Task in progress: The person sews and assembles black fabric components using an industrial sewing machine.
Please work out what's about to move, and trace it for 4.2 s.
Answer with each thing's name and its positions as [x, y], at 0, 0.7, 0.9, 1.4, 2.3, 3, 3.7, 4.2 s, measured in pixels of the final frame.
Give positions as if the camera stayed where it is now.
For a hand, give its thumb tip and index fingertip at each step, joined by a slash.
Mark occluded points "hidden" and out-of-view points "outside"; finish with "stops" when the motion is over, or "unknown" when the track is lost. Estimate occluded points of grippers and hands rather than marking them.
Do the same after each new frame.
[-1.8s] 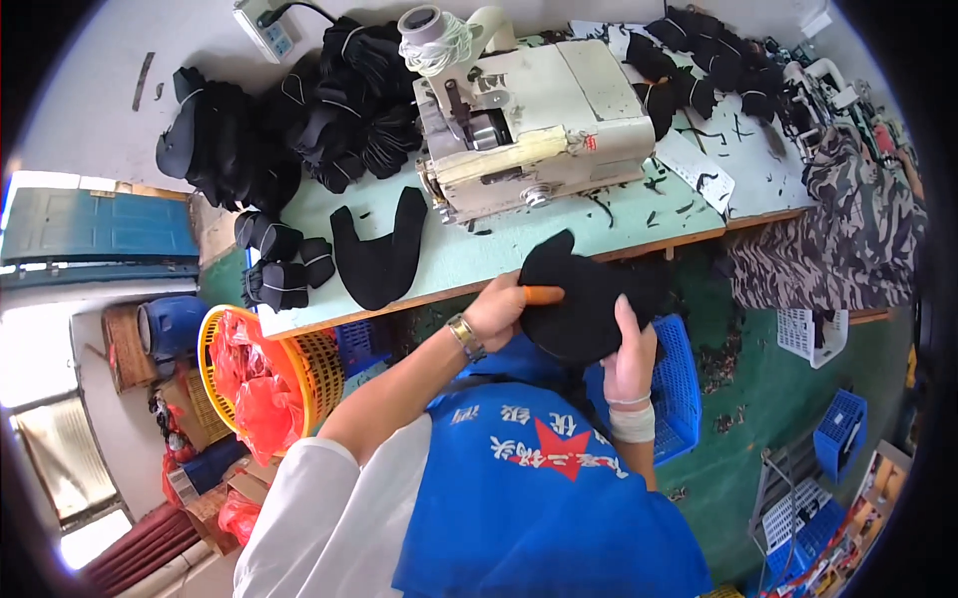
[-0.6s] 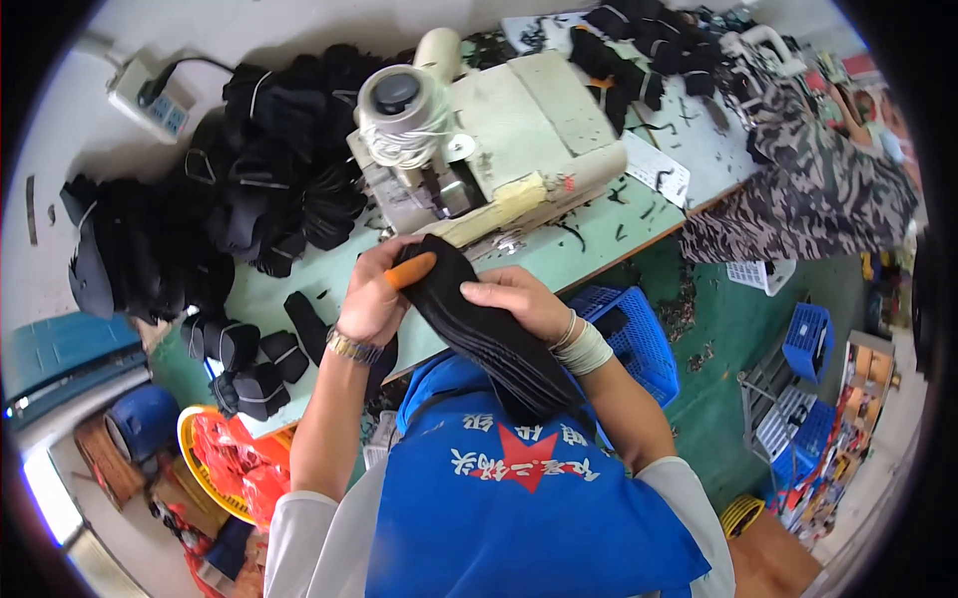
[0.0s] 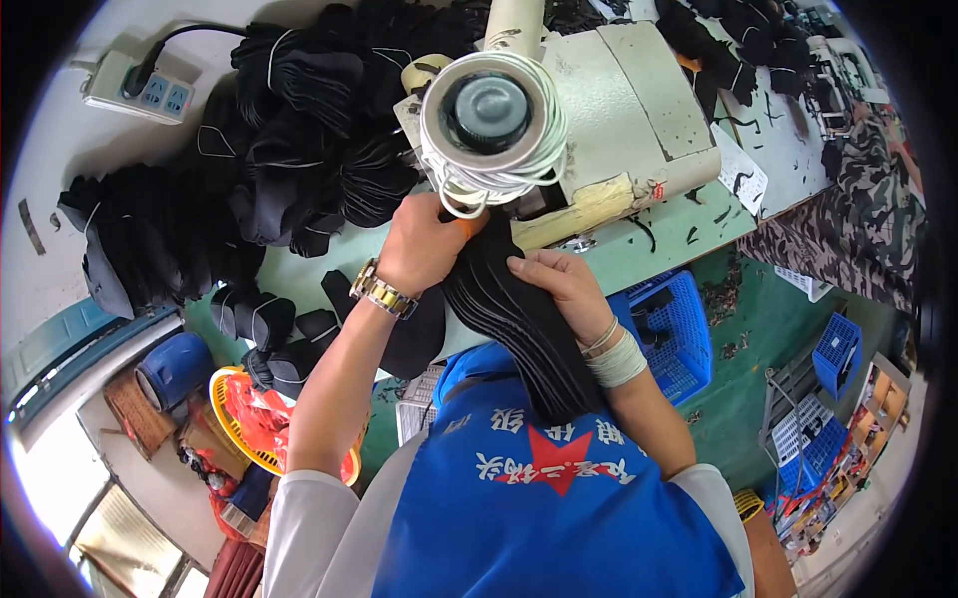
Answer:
stack of black fabric pieces: [521, 321] [513, 312] [508, 315] [518, 321] [535, 322] [531, 317] [537, 314] [544, 318]
left hand: [486, 213]/[472, 204] [482, 217]/[479, 209] [471, 222]/[471, 217] [484, 227]/[482, 219] [488, 218]/[495, 215] [497, 226]/[495, 213] [485, 223]/[478, 250] [485, 237]/[495, 243]
right hand: [518, 262]/[515, 281] [529, 262]/[511, 264] [525, 269]/[502, 271] [537, 270]/[518, 281] [557, 257]/[528, 264] [556, 261]/[521, 256] [567, 259]/[526, 264] [565, 275]/[526, 277]

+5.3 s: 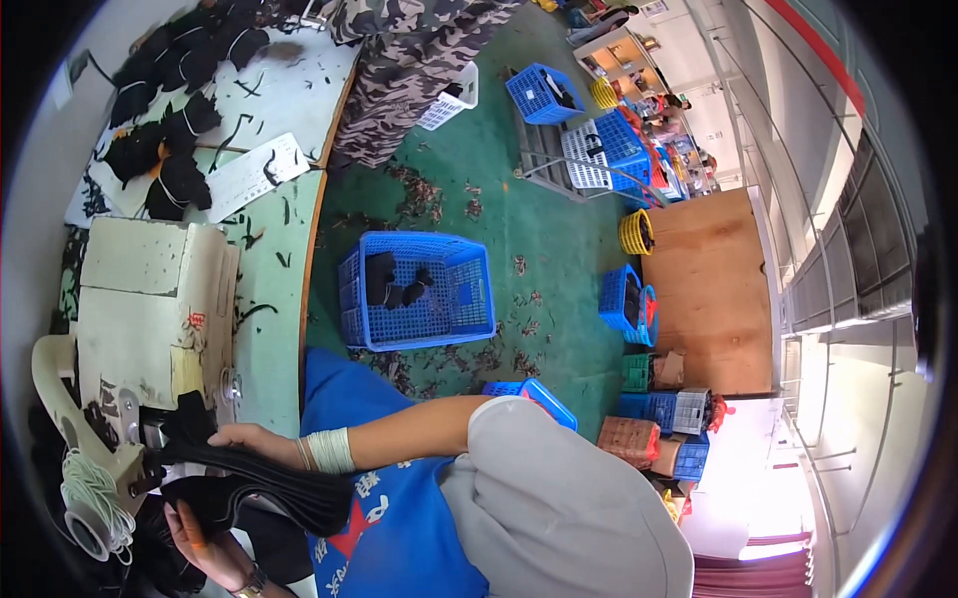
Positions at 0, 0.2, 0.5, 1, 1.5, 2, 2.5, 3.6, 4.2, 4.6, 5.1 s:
stack of black fabric pieces: [257, 486] [266, 475] [262, 485] [278, 452] [265, 467] [271, 462] [264, 468] [217, 520] hidden hidden hidden
left hand: [182, 508]/[171, 481] [177, 494]/[168, 469] [168, 499]/[158, 479] [201, 466]/[208, 464] [196, 472]/[177, 463] [203, 472]/[188, 455] [189, 463]/[206, 467] [281, 551]/[263, 543] [280, 533]/[250, 549] [265, 538]/[267, 547] [255, 516]/[251, 510]
right hand: [211, 431]/[214, 464] [212, 411]/[219, 452] [208, 421]/[211, 458] [250, 418]/[226, 433] [249, 425]/[224, 426] [248, 397]/[231, 441] [243, 417]/[232, 440] [221, 537]/[201, 524] [297, 477]/[289, 463] [324, 212]/[316, 215] [225, 477]/[239, 480]

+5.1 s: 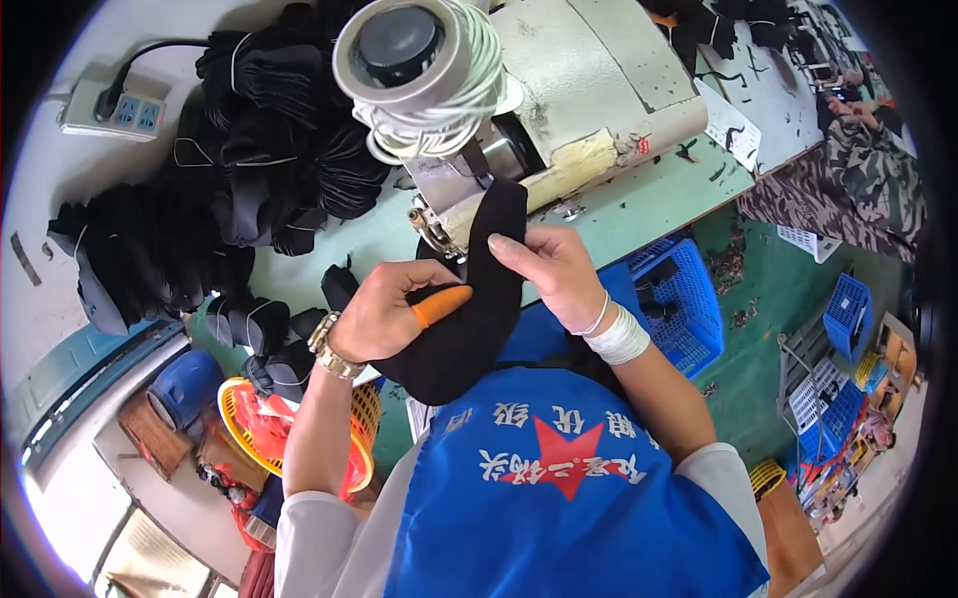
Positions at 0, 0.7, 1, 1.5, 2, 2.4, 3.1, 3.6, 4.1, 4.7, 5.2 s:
black U-shaped fabric piece: [457, 341] [492, 227] [591, 173] [554, 158] [797, 160] [619, 79] [619, 87] stops
black U-shaped fabric piece: [341, 287] [341, 287] [341, 287] [341, 287] [412, 318] [419, 332] [464, 305] [423, 290] [492, 251] [572, 163] [729, 150]
left hand: [463, 298]/[458, 287] [482, 230]/[462, 241] [452, 246]/[454, 246] [439, 210]/[441, 222] [425, 276]/[413, 278] [416, 313]/[404, 314] [451, 326]/[439, 325] [413, 279]/[420, 276] [463, 246]/[454, 241] [414, 237]/[432, 239] [429, 210]/[437, 244]
right hand: [493, 245]/[491, 261] [494, 254]/[490, 244] [644, 164]/[634, 156] [577, 129]/[568, 114] [826, 206]/[835, 159] [612, 138]/[610, 100] [494, 279]/[505, 273] [479, 231]/[463, 248] [529, 230]/[521, 232] [556, 129]/[556, 127] [761, 255]/[768, 190]

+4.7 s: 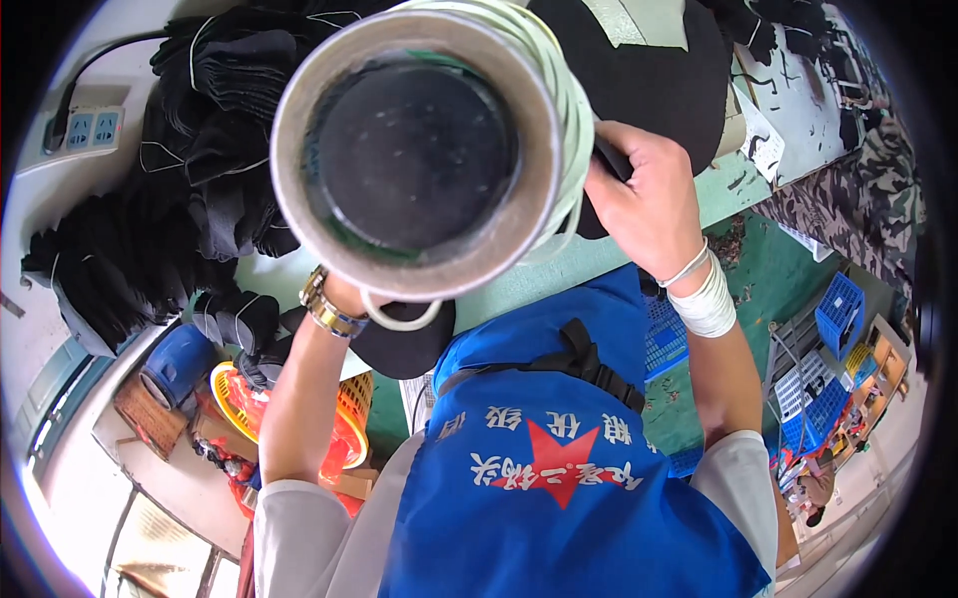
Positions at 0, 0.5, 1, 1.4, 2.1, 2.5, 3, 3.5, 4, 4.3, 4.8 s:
black U-shaped fabric piece: [596, 187] [787, 264] [663, 85] [662, 95] [662, 95] [662, 95] [662, 95] [662, 95] hidden hidden hidden
black U-shaped fabric piece: [407, 344] [407, 344] [419, 328] [418, 338] [423, 308] [612, 220] [598, 186] [843, 153] [643, 82] [657, 102] [657, 102]
black U-shaped fabric piece: hidden hidden hidden hidden hidden [406, 343] [406, 343] [406, 343] [418, 331] [459, 352] [450, 312]
left hand: [409, 236]/[428, 237] [428, 224]/[436, 258] [414, 312]/[396, 310] [425, 336]/[407, 333] [431, 243]/[432, 226] [434, 286]/[445, 287] [431, 223]/[441, 223] [424, 308]/[387, 285] [411, 312]/[403, 307] [446, 362]/[425, 359] [424, 313]/[426, 307]
right hand: [581, 145]/[579, 139] [783, 348]/[808, 282] [637, 143]/[662, 89] [535, 246]/[592, 165] [499, 232]/[465, 234] [615, 223]/[613, 211] [585, 151]/[584, 139] [778, 211]/[781, 169] [626, 145]/[636, 87] [497, 345]/[523, 273] [486, 249]/[469, 279]

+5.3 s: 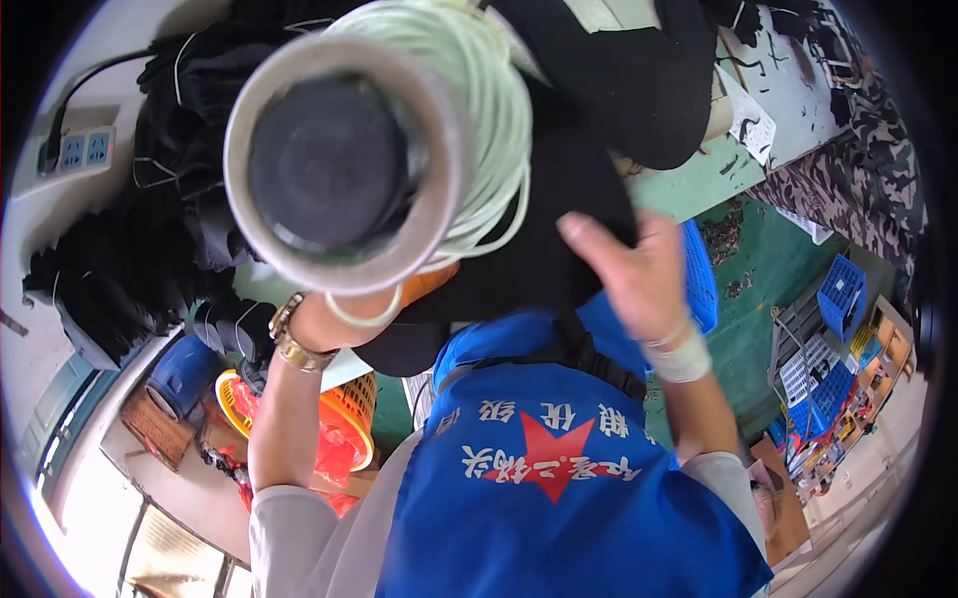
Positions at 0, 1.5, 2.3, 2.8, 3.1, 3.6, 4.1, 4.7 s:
black U-shaped fabric piece: [546, 224] [775, 252] [643, 75] [647, 90] stops
black U-shaped fabric piece: [401, 350] [401, 350] [416, 335] [470, 326] [427, 310] [579, 213] [570, 175] [708, 344]
left hand: [435, 274]/[430, 263] [413, 259]/[422, 280] [398, 311]/[388, 322] [444, 324]/[447, 312] [403, 306]/[406, 298] [442, 284]/[440, 274] [427, 219]/[434, 246] [382, 247]/[376, 252]
right hand: [573, 222]/[567, 218] [785, 303]/[802, 251] [619, 148]/[637, 87] [502, 259]/[497, 283] [471, 235]/[451, 257] [601, 219]/[593, 206] [563, 136]/[574, 142] [678, 352]/[664, 338]

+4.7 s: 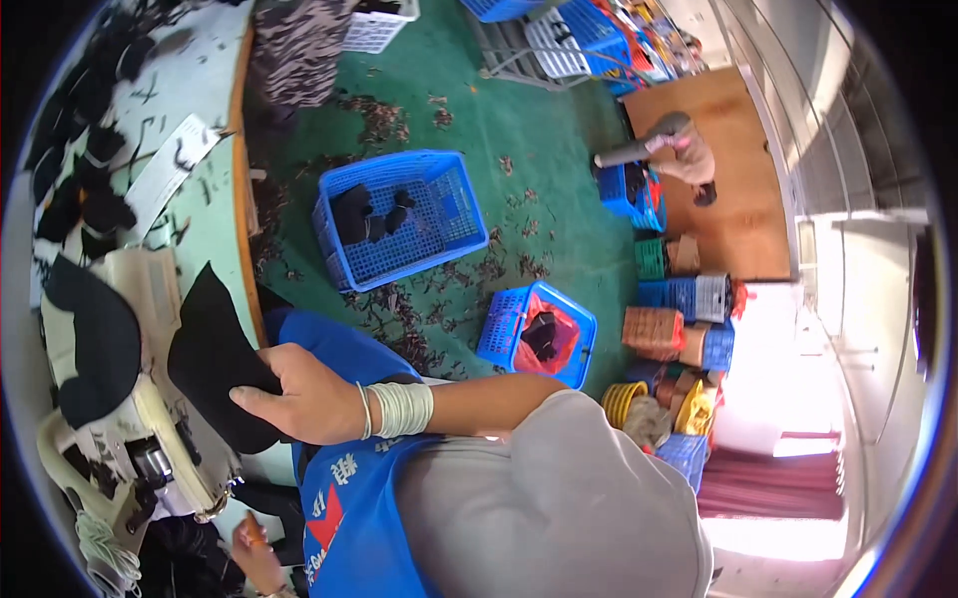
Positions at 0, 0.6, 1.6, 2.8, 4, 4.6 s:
black U-shaped fabric piece: [222, 366] [206, 186] [84, 368] [84, 368] hidden hidden
black U-shaped fabric piece: [277, 516] [277, 516] [281, 527] [146, 414] [94, 349] [103, 361]
black U-shaped fabric piece: hidden hidden hidden [261, 557] [300, 508] [252, 507]
left hand: [242, 514]/[251, 515] [297, 500]/[279, 514] [299, 524]/[292, 530] [214, 518]/[224, 517] [288, 510]/[280, 515] [265, 527]/[262, 527]
right hand: [237, 392]/[242, 388] [221, 201]/[231, 208] [249, 510]/[231, 483] [132, 409]/[139, 401] [129, 361]/[100, 353] [235, 504]/[250, 493]

